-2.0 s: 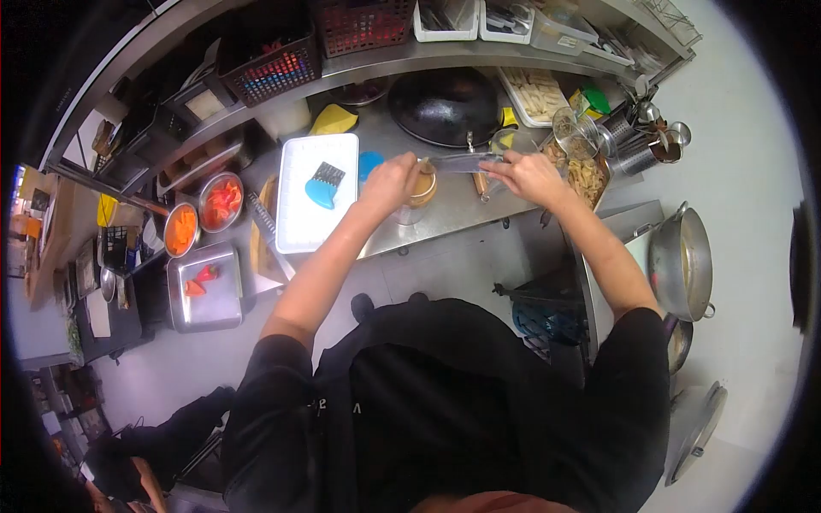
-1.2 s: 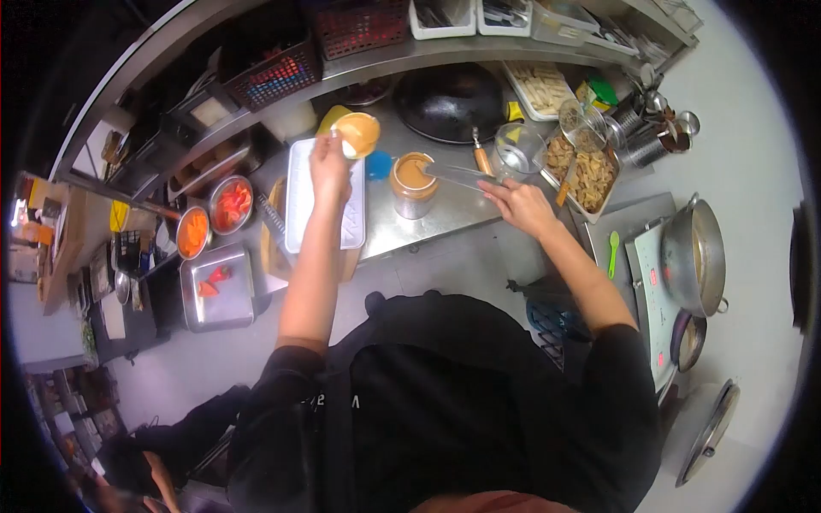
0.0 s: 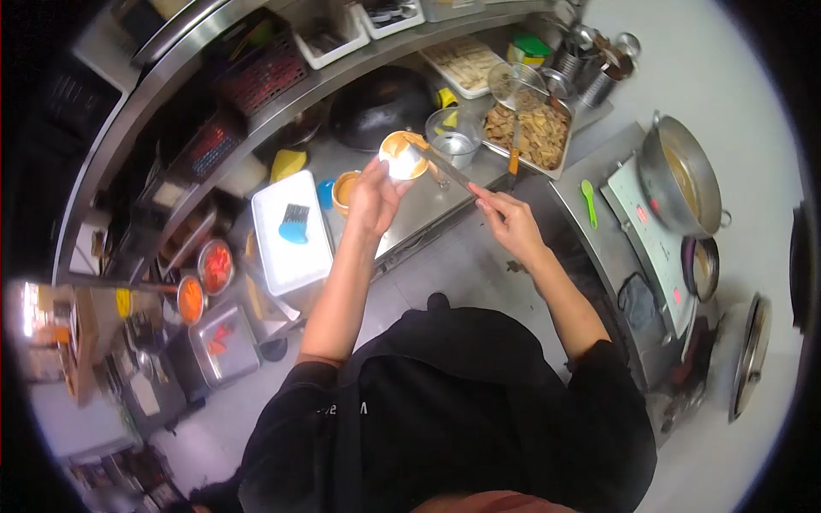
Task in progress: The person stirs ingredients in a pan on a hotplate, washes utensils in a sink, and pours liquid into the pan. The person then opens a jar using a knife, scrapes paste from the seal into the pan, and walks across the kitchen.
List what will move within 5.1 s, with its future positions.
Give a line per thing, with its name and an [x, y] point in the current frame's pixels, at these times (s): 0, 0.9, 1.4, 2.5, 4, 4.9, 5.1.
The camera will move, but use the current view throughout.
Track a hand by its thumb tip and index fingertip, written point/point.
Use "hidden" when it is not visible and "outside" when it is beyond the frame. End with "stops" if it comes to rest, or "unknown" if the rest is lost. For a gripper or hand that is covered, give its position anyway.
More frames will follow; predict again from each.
round foil jar seal: [404, 155] [659, 201] [702, 188] [703, 162] [687, 134] [704, 180] [701, 179]
steel kitchen knife: [448, 169] [672, 238] [713, 222] [714, 194] stops
left hand: [387, 163]/[396, 145] [649, 202]/[666, 191] [698, 188]/[705, 178] [699, 161]/[706, 155] [684, 138]/[689, 129] [701, 179]/[705, 175] [698, 179]/[703, 175]
right hand: [482, 205]/[474, 186] [667, 281]/[673, 265] [714, 257]/[717, 243] [714, 224]/[718, 214] [722, 218]/[721, 209] [715, 218]/[714, 215] [714, 219]/[713, 217]

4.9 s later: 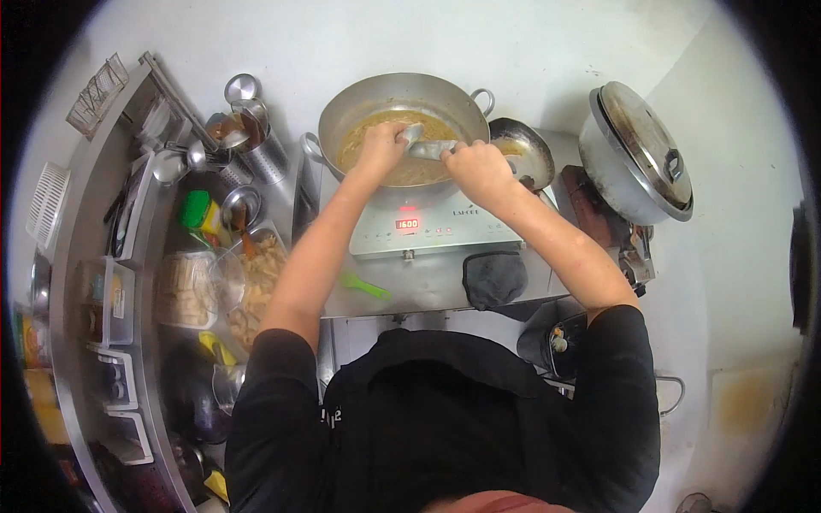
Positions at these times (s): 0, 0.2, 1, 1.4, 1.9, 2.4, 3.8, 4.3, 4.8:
round foil jar seal: [410, 133] [408, 134] [379, 127] [374, 129] [371, 131] [361, 118] outside outside [499, 511]
steel kitchen knife: [434, 150] [431, 152] [427, 155] [415, 149] [421, 148] [431, 156] outside outside outside
left hand: [405, 140]/[406, 126] [404, 140]/[405, 126] [377, 128]/[375, 118] [368, 128]/[365, 127] [361, 132]/[355, 132] [349, 117]/[355, 108] outside outside [498, 507]/[501, 506]
right hand: [462, 167]/[458, 163] [462, 170]/[459, 167] [464, 173]/[460, 170] [448, 169]/[443, 164] [455, 161]/[448, 154] [458, 160]/[456, 156] [311, 501]/[294, 506] outside outside

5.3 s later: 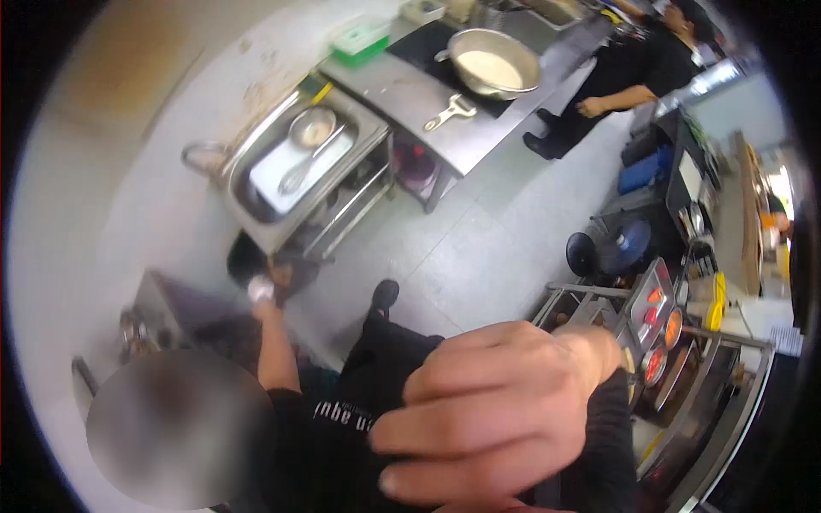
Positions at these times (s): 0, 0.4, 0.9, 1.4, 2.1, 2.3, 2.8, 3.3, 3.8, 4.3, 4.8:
left hand: [265, 291]/[263, 290] [240, 220]/[225, 220] [563, 121]/[566, 112] [648, 113]/[646, 115] [716, 134]/[715, 124] [706, 126]/[706, 115] [659, 70]/[654, 68] [688, 94]/[690, 90] [661, 54]/[660, 48] [648, 28]/[644, 23] [648, 5]/[645, 0]
right hand: [431, 459]/[395, 436] [421, 153]/[385, 103] [719, 232]/[722, 222] [711, 194]/[710, 187] [693, 215]/[692, 212] [703, 199]/[702, 196] [709, 153]/[707, 151] [705, 119]/[704, 120] [677, 68]/[676, 70] [676, 85]/[677, 88] [657, 28]/[656, 28]

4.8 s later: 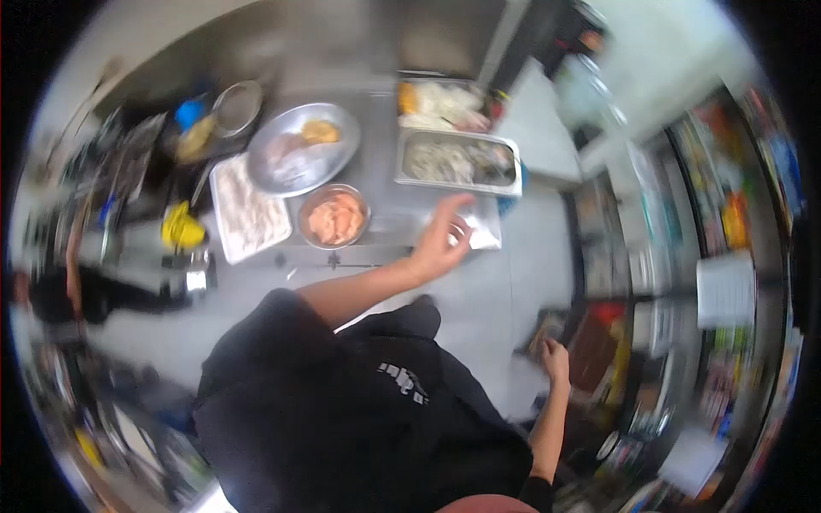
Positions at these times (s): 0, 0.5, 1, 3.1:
left hand: [468, 235]/[467, 200] [639, 153]/[634, 138] [640, 67]/[629, 57] unknown
right hand: [545, 342]/[546, 339] [592, 207]/[591, 205] [641, 107]/[638, 102] unknown

